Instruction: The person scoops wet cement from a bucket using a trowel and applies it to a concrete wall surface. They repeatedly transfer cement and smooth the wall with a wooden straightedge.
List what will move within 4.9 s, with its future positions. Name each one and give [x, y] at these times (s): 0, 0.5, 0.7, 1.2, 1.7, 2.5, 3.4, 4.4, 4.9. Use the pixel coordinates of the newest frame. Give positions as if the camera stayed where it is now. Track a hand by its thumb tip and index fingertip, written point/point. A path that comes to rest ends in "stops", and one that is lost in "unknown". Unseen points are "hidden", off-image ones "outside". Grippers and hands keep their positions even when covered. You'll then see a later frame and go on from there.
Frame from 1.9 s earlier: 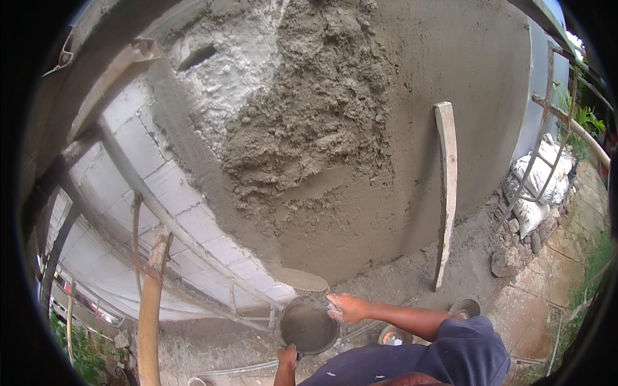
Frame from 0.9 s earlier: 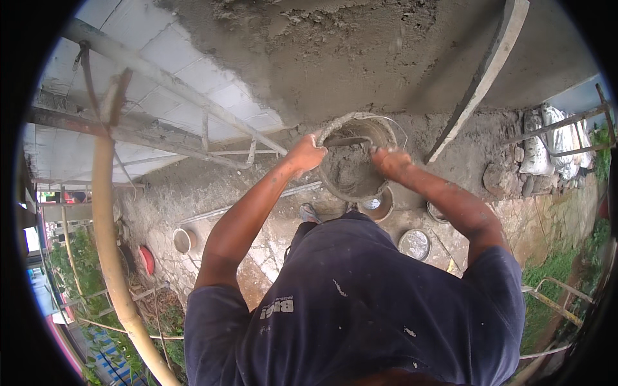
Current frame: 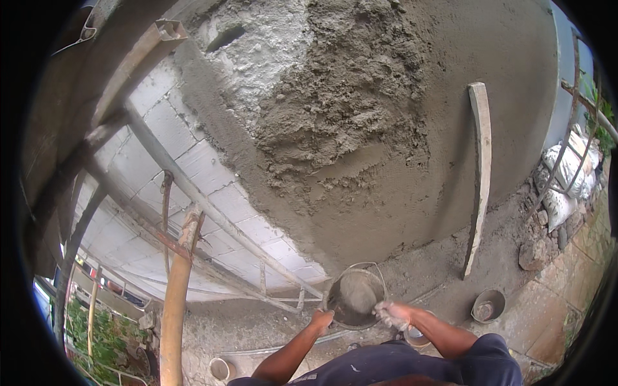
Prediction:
steel trowel with wooden handle: [365, 299] [444, 162] [422, 101] [350, 271] [371, 275] [408, 286] [438, 206] [381, 330] [440, 333]
cement-coated bucket with wire handle: [355, 297] [318, 306] [315, 313] [329, 314] [374, 286] [404, 294] [316, 307] [364, 330] [418, 335]
left hand: [333, 313]/[333, 311] [297, 324]/[294, 316] [295, 332]/[295, 325] [307, 331]/[309, 329] [340, 290]/[341, 272] [384, 275]/[389, 264] [296, 326]/[292, 318] [337, 331]/[339, 321] [409, 324]/[408, 318]
right hand: [376, 307]/[372, 313] [403, 142]/[410, 139] [376, 80]/[386, 88] [354, 301]/[359, 289] [392, 287]/[388, 281] [431, 292]/[431, 288] [428, 232]/[420, 224] [380, 342]/[388, 337] [441, 359]/[445, 357]

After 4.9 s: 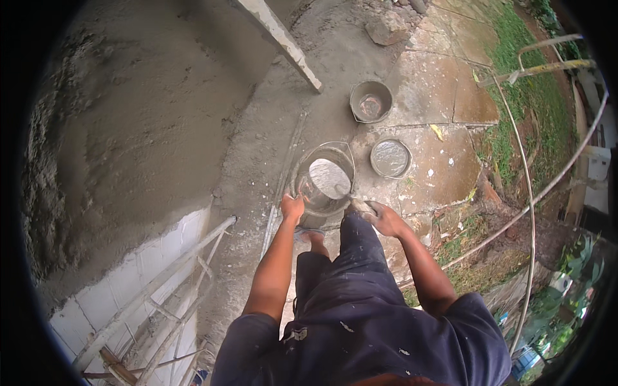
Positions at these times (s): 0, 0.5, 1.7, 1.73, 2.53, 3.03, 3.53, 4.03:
steel trowel with wooden handle: [338, 186] [426, 203] hidden hidden hidden hidden hidden hidden
cement-coated bucket with wire handle: [323, 185] [366, 115] [372, 97] stops
long wooden straightedge: [278, 37] [278, 37] [278, 37] outside outside [234, 64] [228, 124] [200, 126]
left hand: [299, 196]/[293, 188] [354, 133]/[348, 137] [272, 238]/[266, 240] [270, 237]/[263, 240] [242, 139]/[257, 126] unknown
right hand: [366, 216]/[369, 205] [435, 221]/[434, 225] outside outside unknown

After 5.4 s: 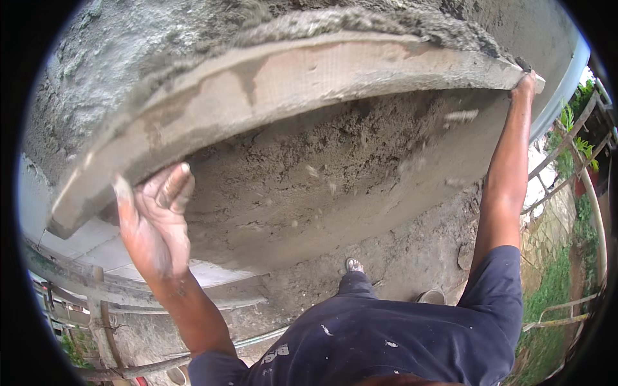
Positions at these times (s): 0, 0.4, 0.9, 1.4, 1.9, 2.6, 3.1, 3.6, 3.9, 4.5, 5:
long wooden straightedge: [299, 77] [311, 177] [354, 197] [349, 136] [289, 177] [304, 94] [281, 87] hidden hidden outside [405, 276]
left hand: [121, 185]/[144, 159] [141, 254]/[163, 240] [207, 257]/[220, 253] [171, 221]/[190, 205] [155, 246]/[171, 230] [139, 208]/[160, 190] [119, 208]/[132, 191] unknown
right hand: [526, 63]/[518, 58] [483, 120]/[477, 126] [469, 145]/[465, 143] [525, 74]/[518, 76] [496, 83]/[488, 90] [531, 42]/[522, 48] [538, 37]/[526, 49] unknown

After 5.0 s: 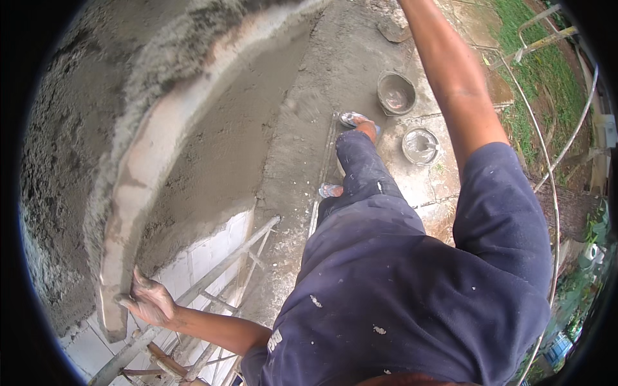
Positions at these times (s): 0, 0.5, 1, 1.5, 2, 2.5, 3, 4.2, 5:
steel trowel with wooden handle: [421, 147] hidden hidden hidden hidden hidden hidden [420, 140] [427, 129]
long wooden straightedge: [169, 121] [328, 124] [319, 56] [255, 206] [164, 239] [205, 278] [217, 251] [298, 171] [298, 171]
left hand: [122, 302]/[115, 271] [194, 357]/[161, 321] [395, 30]/[339, 30] unknown
right hand: outside [396, 46]/[389, 50] [443, 140]/[437, 146] [460, 180]/[457, 183] [433, 122]/[431, 125] [435, 131]/[433, 133] [424, 148]/[426, 149] [425, 160]/[426, 159] [436, 143]/[435, 146]

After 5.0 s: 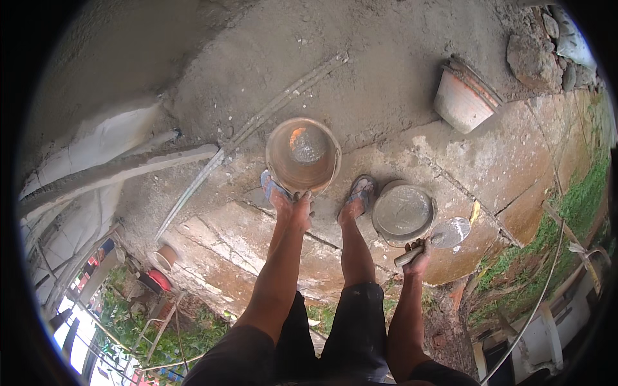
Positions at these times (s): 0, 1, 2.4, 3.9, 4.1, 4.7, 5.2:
steel trowel with wooden handle: [441, 237] [401, 87] [388, 113] [421, 102] [383, 121] [403, 122] hidden
grey bucket of wet cement: [404, 212] [355, 108] [362, 111] stops
left hand: [310, 192]/[299, 189] [333, 218]/[324, 206] [345, 189]/[342, 182] [337, 189]/[335, 182] [337, 187]/[334, 181] [292, 201]/[288, 191] [224, 281]/[226, 277]
right hand: [428, 239]/[423, 236] [387, 108]/[383, 110] [392, 133]/[398, 136] [435, 123]/[437, 116] [395, 130]/[401, 126] [423, 125]/[432, 120] unknown

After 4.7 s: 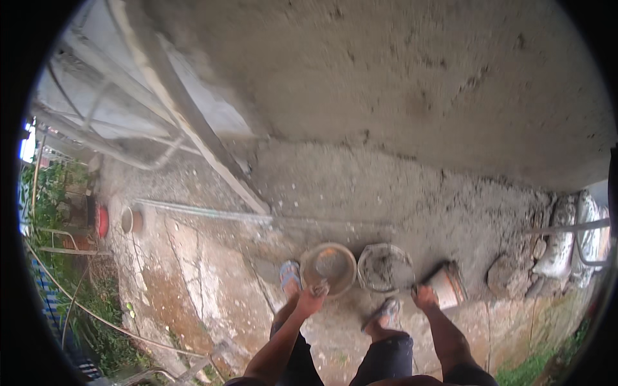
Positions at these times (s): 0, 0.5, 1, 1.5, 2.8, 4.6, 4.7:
steel trowel with wooden handle: [406, 280] [361, 236] [185, 28] [436, 279] [395, 271] [46, 227] hidden
left hand: [325, 288]/[324, 280] [221, 301]/[222, 300] [223, 282]/[223, 281] [239, 285]/[243, 279] [208, 334]/[207, 332] [275, 251]/[273, 251] [274, 247]/[272, 247]
right hand: [416, 287]/[422, 286] [429, 261]/[428, 217] [214, 14]/[205, 35] [439, 300]/[445, 297] [396, 283]/[395, 285] unknown

